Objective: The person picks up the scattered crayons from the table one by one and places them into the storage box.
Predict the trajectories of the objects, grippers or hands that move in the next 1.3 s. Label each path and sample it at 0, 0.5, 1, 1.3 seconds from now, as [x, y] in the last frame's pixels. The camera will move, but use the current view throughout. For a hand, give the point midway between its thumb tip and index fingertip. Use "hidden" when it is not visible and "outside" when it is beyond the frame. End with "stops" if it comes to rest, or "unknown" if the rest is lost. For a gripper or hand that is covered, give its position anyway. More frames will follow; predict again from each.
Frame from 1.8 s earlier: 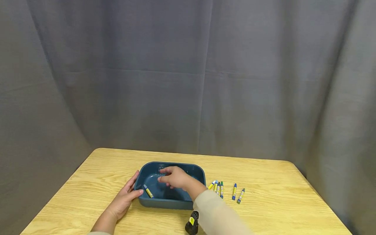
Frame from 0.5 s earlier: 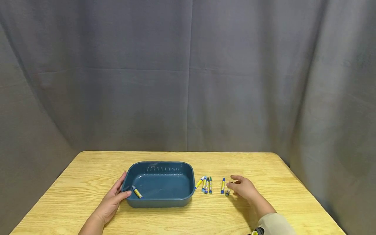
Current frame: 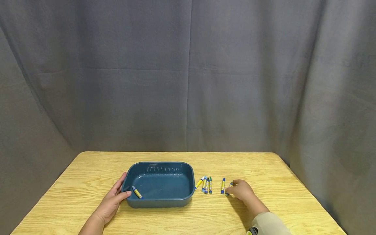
dark green crayon with yellow wrapper: [230, 188] [232, 185] [221, 170] [210, 164]
right hand: [228, 182] [231, 179] [220, 165] [209, 159]

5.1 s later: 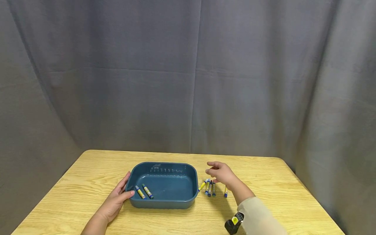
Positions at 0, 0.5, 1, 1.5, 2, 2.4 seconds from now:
blue crayon with yellow wrapper: [226, 191] [226, 191] [226, 189] [226, 186] [220, 175] [206, 167]
right hand: [207, 165] [223, 172] [225, 180] [226, 182] [218, 169] [205, 161]

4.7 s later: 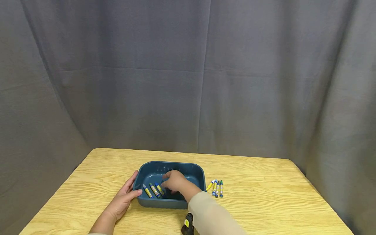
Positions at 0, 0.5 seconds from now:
right hand: [165, 178] [181, 166]

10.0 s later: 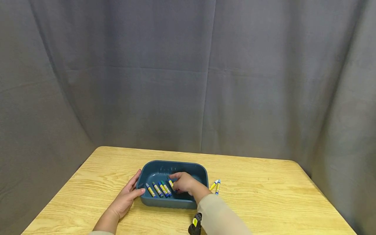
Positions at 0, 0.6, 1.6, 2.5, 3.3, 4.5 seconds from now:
light blue crayon with yellow wrapper: [218, 187] [218, 187] [218, 187] [218, 188] [218, 179] [179, 175]
right hand: [172, 180] [171, 183] [208, 166] [217, 181] [218, 172] [180, 171]

